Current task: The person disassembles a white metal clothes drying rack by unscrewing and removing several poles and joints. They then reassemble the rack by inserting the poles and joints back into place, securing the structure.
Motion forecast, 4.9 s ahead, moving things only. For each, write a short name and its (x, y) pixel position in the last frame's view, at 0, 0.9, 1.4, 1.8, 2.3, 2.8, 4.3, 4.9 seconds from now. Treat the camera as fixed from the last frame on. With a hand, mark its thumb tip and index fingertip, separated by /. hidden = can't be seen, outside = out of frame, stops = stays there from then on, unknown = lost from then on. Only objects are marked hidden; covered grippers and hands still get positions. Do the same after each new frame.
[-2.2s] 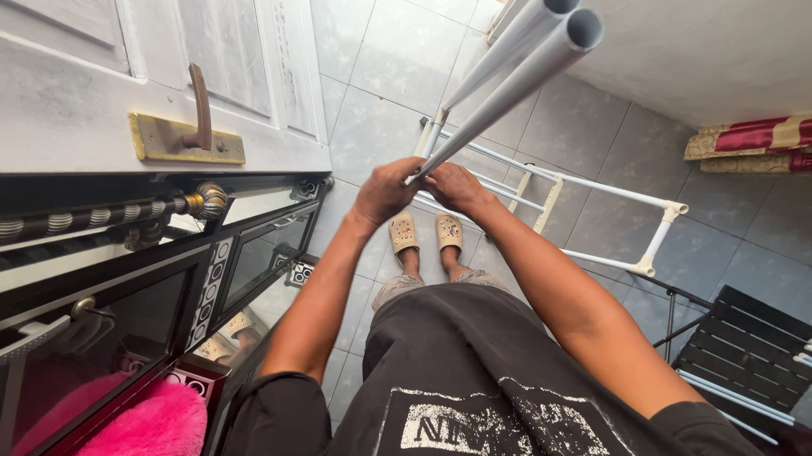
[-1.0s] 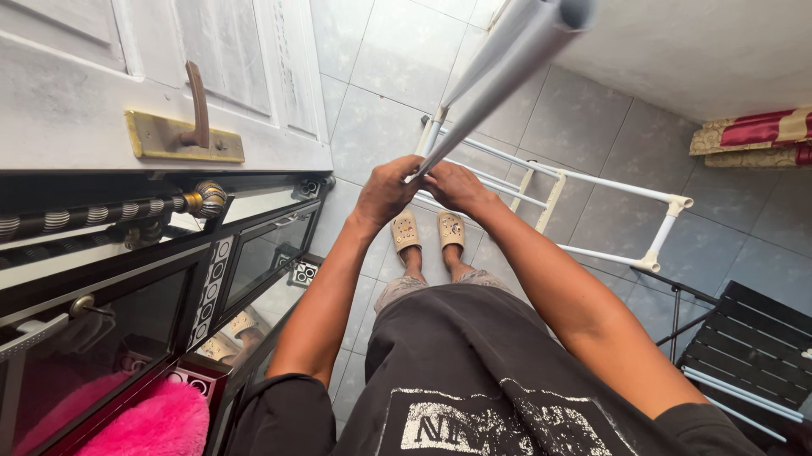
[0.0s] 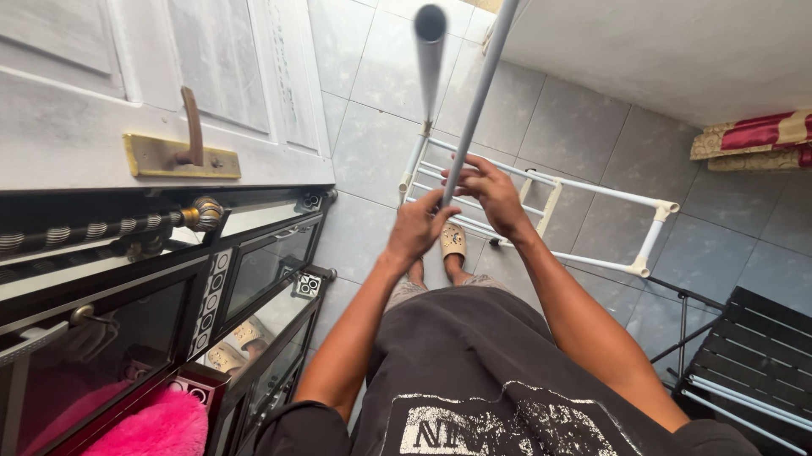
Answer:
long white metal pole: (480, 91) (272, 139) (363, 79) (377, 72) (395, 70) (401, 71) (407, 66) (562, 119)
long white metal pole: (430, 70) (430, 70) (440, 68) (435, 70) (446, 66) (454, 78) (577, 41) (635, 141)
left hand: (459, 211)/(451, 197) (390, 200)/(387, 196) (396, 150)/(397, 159) (403, 149)/(402, 158) (406, 150)/(404, 157) (409, 150)/(406, 157) (408, 151)/(403, 158) (511, 228)/(520, 221)
right hand: (462, 182)/(450, 156) (443, 137)/(453, 99) (416, 95)/(422, 110) (409, 101)/(426, 118) (423, 111)/(434, 107) (433, 113)/(436, 105) (460, 109)/(459, 97) (487, 246)/(488, 229)

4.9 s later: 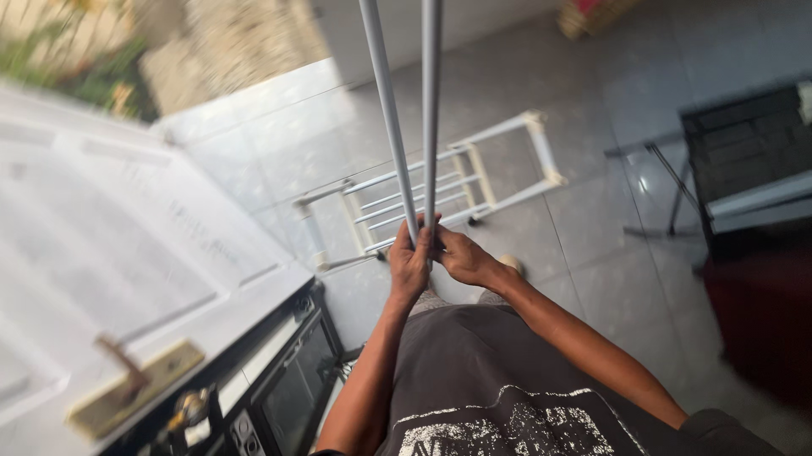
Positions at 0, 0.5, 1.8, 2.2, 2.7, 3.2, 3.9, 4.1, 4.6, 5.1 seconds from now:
long white metal pole: (391, 120) (732, 119) (757, 150) (738, 150) (729, 160) (739, 159) outside stops
long white metal pole: (430, 117) outside outside (797, 152) (790, 157) (810, 151) stops
long white metal pole: hidden outside (803, 185) (780, 180) (760, 175) (759, 178) outside stops
left hand: (428, 228)/(431, 216) (678, 229)/(669, 230) (701, 181)/(694, 173) (685, 180)/(679, 172) (677, 187)/(676, 173) (684, 191)/(684, 177) (745, 217)/(743, 203) (771, 214)/(762, 200) (745, 190)/(733, 183) (559, 234)/(552, 226)
right hand: (428, 251)/(420, 236) (623, 255)/(616, 251) (704, 207)/(701, 211) (694, 203)/(708, 206) (684, 199)/(696, 197) (691, 202)/(702, 201) (759, 230)/(755, 222) (788, 219)/(779, 209) (754, 193)/(736, 185) (575, 234)/(558, 231)

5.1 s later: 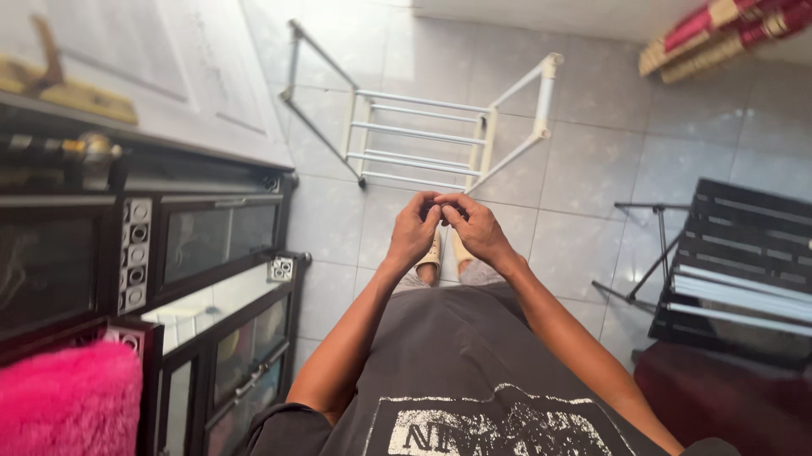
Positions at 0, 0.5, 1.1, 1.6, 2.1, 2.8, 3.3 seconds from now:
white clothes drying rack frame: (419, 133) (419, 133) (419, 133) (453, 122) (453, 134) (452, 122) (453, 123)
left hand: (438, 206)/(439, 198) (332, 147)/(327, 140) (277, 82)/(253, 72) (278, 69)/(272, 61) (289, 84)/(285, 82) (282, 93)/(275, 78) (283, 89)/(277, 82)
right hand: (445, 209)/(437, 201) (355, 117)/(347, 119) (278, 42)/(283, 47) (267, 24)/(271, 46) (273, 31)/(277, 46) (271, 23)/(274, 48) (267, 27)/(271, 50)

